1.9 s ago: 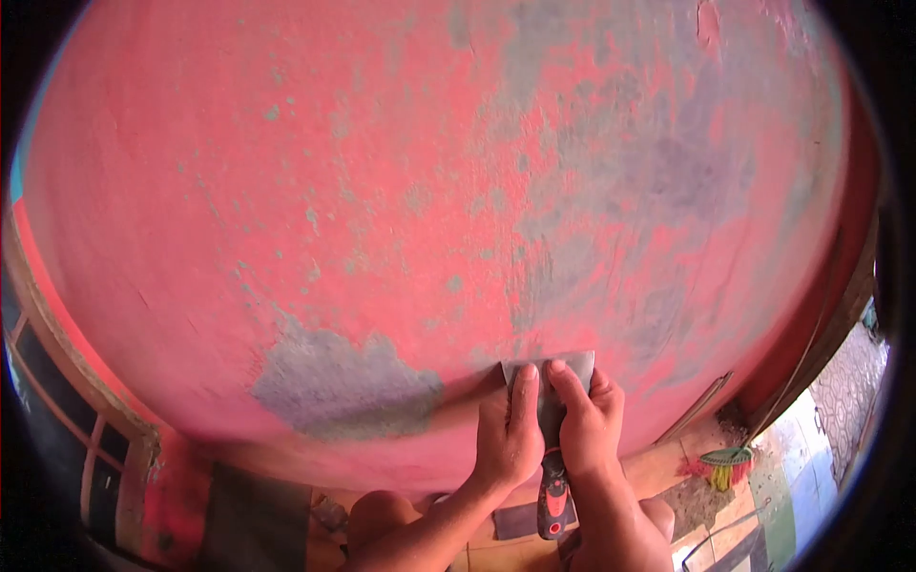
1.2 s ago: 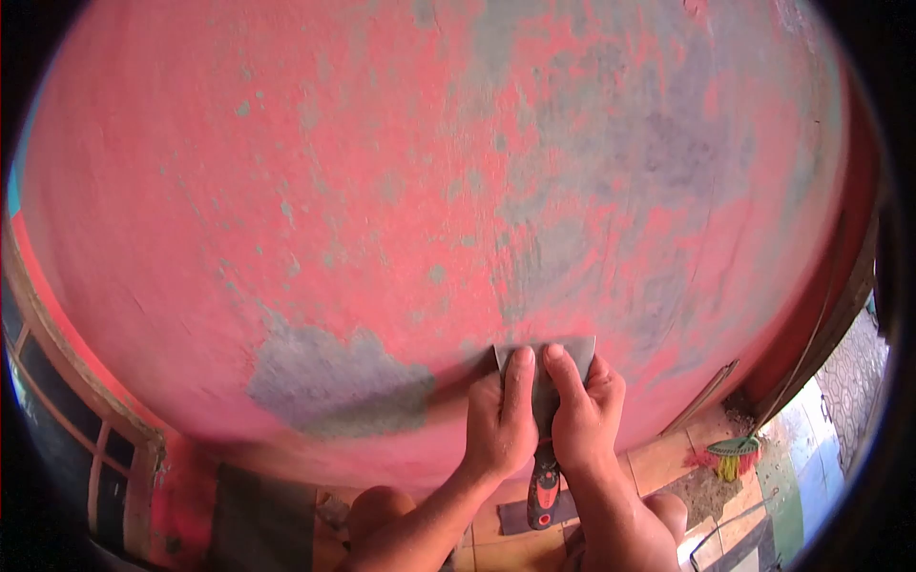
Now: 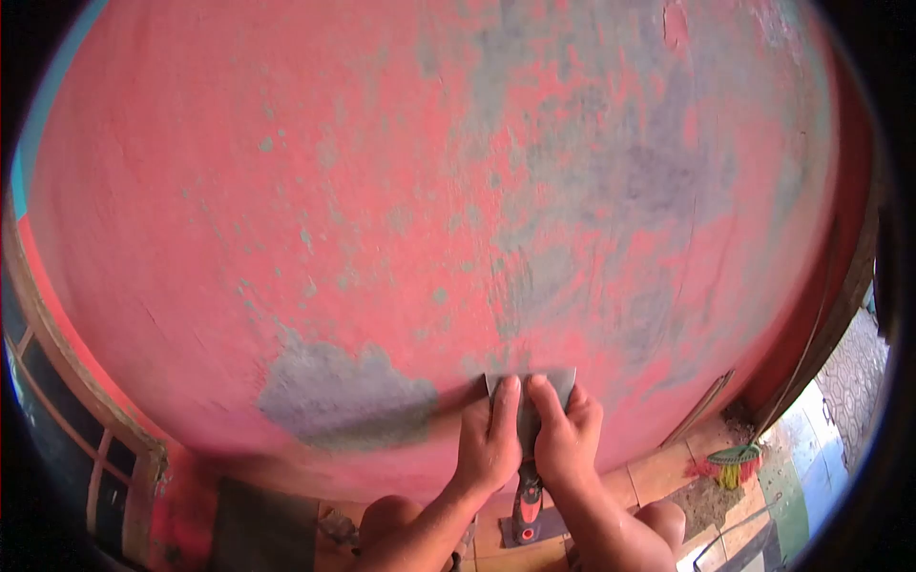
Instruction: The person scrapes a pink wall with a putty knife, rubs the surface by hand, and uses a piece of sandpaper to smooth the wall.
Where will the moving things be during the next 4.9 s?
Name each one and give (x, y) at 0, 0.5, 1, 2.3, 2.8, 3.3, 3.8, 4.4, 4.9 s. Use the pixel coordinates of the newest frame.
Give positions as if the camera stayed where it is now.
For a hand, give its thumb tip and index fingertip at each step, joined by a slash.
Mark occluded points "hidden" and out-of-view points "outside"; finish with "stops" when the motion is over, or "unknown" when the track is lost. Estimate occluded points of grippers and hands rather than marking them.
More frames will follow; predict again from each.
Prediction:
putty knife with black and red handle: (530, 435) (528, 423) (517, 437) (520, 427) (528, 437) (537, 423) (538, 434) (542, 430) (549, 411)
left hand: (505, 374)/(529, 397) (502, 367)/(525, 396) (498, 372)/(519, 401) (499, 364)/(519, 399) (511, 366)/(530, 393) (518, 357)/(539, 388) (523, 369)/(541, 395) (530, 361)/(544, 392) (533, 346)/(544, 383)
right hand: (542, 373)/(532, 383) (538, 366)/(529, 379) (533, 370)/(524, 382) (536, 366)/(526, 378) (545, 368)/(536, 376) (554, 359)/(544, 370) (556, 366)/(544, 379) (561, 364)/(552, 374) (571, 349)/(561, 366)

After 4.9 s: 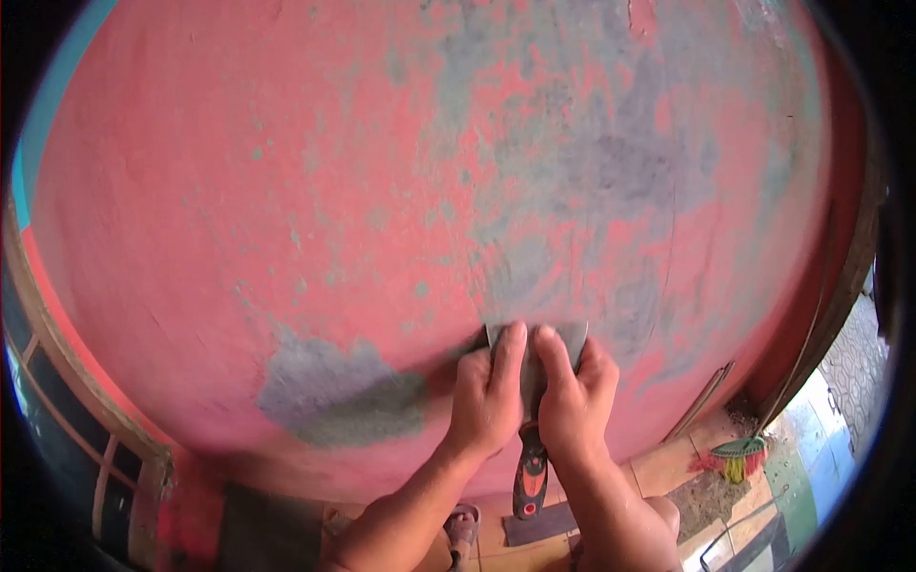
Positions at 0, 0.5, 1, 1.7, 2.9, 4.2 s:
putty knife with black and red handle: (532, 400) (531, 419) (536, 411) (541, 411) stops
left hand: (514, 336)/(527, 373) (505, 388)/(518, 422) (512, 356)/(530, 390) (522, 347)/(542, 379) (528, 350)/(550, 375) (522, 344)/(546, 376)
right hand: (551, 338)/(543, 357) (549, 359)/(537, 372) (548, 348)/(537, 366) (558, 346)/(545, 364) stops

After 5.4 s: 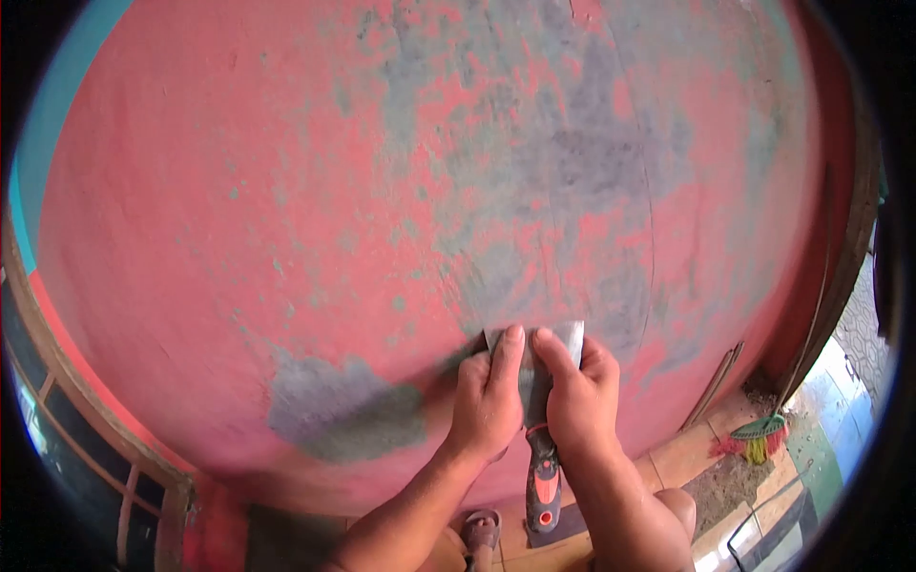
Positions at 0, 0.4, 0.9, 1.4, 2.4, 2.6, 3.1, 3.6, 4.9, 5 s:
putty knife with black and red handle: (535, 406) (534, 413) (534, 410) (621, 365) (520, 432) (517, 437) (499, 440) (505, 442) (538, 420) (536, 407)
left hand: (506, 334)/(531, 374) (510, 343)/(535, 372) (508, 341)/(532, 373) (466, 382)/(447, 346) (485, 406)/(507, 429) (483, 401)/(507, 421) (479, 400)/(507, 407) (488, 399)/(513, 414) (513, 353)/(535, 385) (512, 346)/(535, 384)
right hand: (546, 338)/(538, 356) (545, 346)/(538, 364) (544, 345)/(535, 363) (644, 310)/(624, 319) (526, 383)/(514, 404) (516, 391)/(507, 412) (498, 394)/(493, 404) (507, 393)/(505, 408) (540, 355)/(538, 366) (539, 344)/(538, 357)

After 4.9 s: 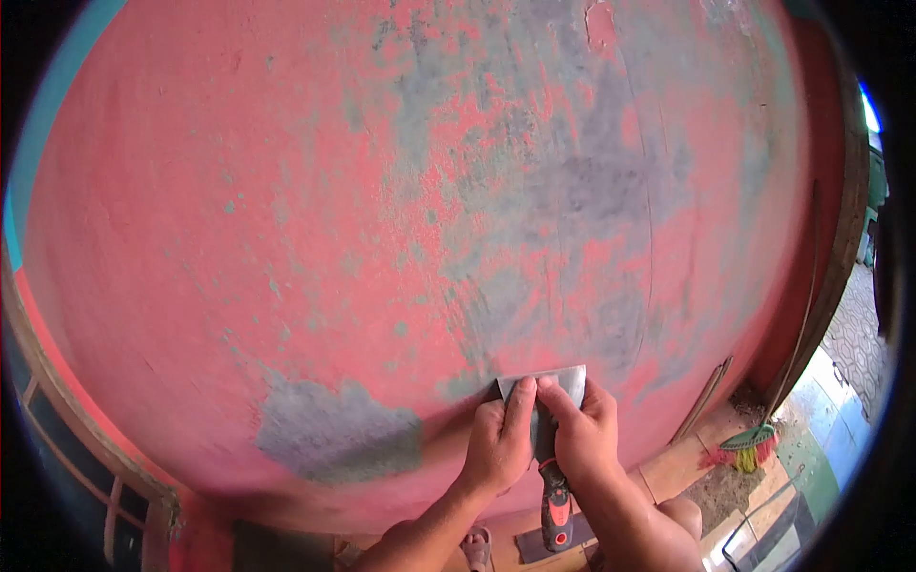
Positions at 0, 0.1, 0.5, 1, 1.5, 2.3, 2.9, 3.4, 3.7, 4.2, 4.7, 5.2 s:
putty knife with black and red handle: (544, 440) (543, 428) (543, 433) (520, 449) (522, 433) (526, 444) (525, 440) (540, 435) (535, 435) (542, 440) (535, 447) (515, 447)
left hand: (520, 376)/(539, 406) (518, 369)/(539, 405) (521, 369)/(542, 406) (506, 385)/(531, 397) (501, 376)/(529, 393) (506, 369)/(534, 388) (510, 367)/(533, 394) (521, 368)/(550, 380) (515, 369)/(544, 384) (521, 366)/(548, 384) (511, 373)/(538, 397) (493, 377)/(520, 403)
right hand: (547, 377)/(542, 388) (546, 367)/(543, 379) (549, 368)/(544, 374) (530, 391)/(528, 397) (530, 376)/(526, 383) (535, 374)/(529, 384) (538, 374)/(534, 384) (550, 374)/(545, 384) (546, 375)/(541, 383) (550, 372)/(545, 382) (545, 372)/(541, 382) (522, 377)/(520, 386)

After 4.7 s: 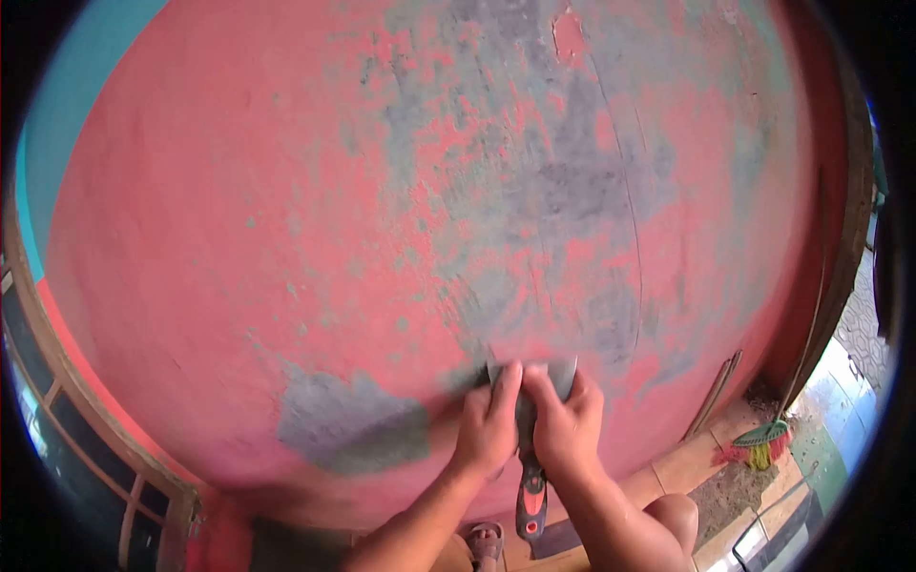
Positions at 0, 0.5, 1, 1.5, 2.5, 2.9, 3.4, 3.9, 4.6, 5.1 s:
putty knife with black and red handle: (527, 433) (507, 433) (507, 428) (506, 424) (581, 407) (637, 411) (599, 437) (600, 442) (566, 466) (497, 437)
left hand: (505, 364)/(532, 387) (487, 367)/(514, 393) (485, 359)/(520, 371) (484, 360)/(518, 379) (495, 411)/(491, 423) (539, 429)/(531, 382) (493, 370)/(462, 316) (543, 495)/(548, 474) (563, 476)/(566, 470) (483, 424)/(501, 447)
right hand: (534, 363)/(532, 372) (513, 367)/(513, 376) (513, 367)/(514, 374) (511, 365)/(513, 369) (585, 340)/(581, 346) (655, 362)/(647, 368) (614, 383)/(612, 388) (616, 386)/(614, 395) (571, 421)/(575, 429) (510, 476)/(533, 423)

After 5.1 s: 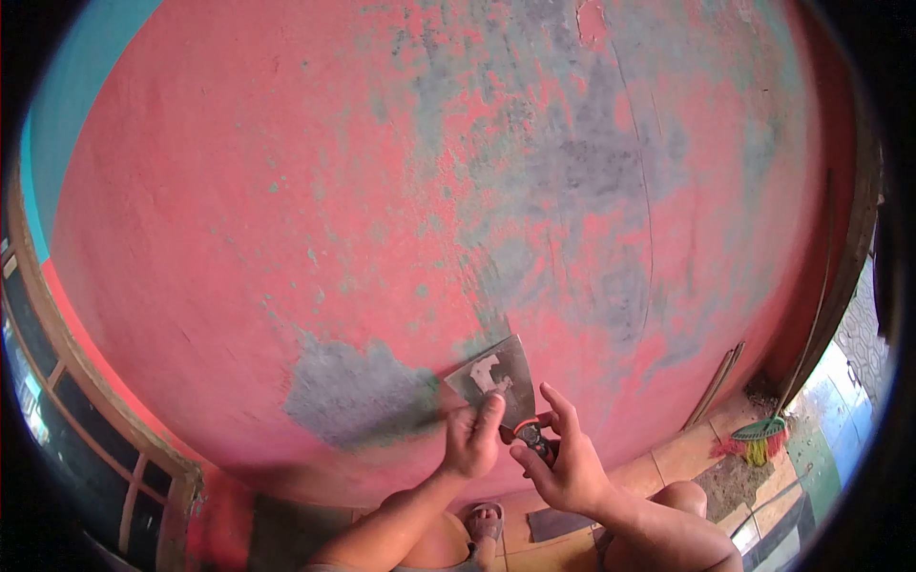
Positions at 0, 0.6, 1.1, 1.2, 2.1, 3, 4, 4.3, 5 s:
putty knife with black and red handle: (508, 410) (529, 426) (512, 400) (519, 406) (590, 354) (551, 391) (556, 387) stops
left hand: (495, 396)/(511, 422) (500, 418)/(521, 414) (490, 405)/(516, 407) (499, 406)/(523, 408) (559, 313)/(588, 316) (533, 336)/(558, 350) (539, 332)/(561, 337) stops
right hand: (521, 450)/(544, 397) (516, 450)/(533, 394) (516, 387)/(527, 357) (522, 384)/(527, 374) (588, 293)/(582, 324) (557, 329)/(548, 350) (563, 326)/(556, 347) stops

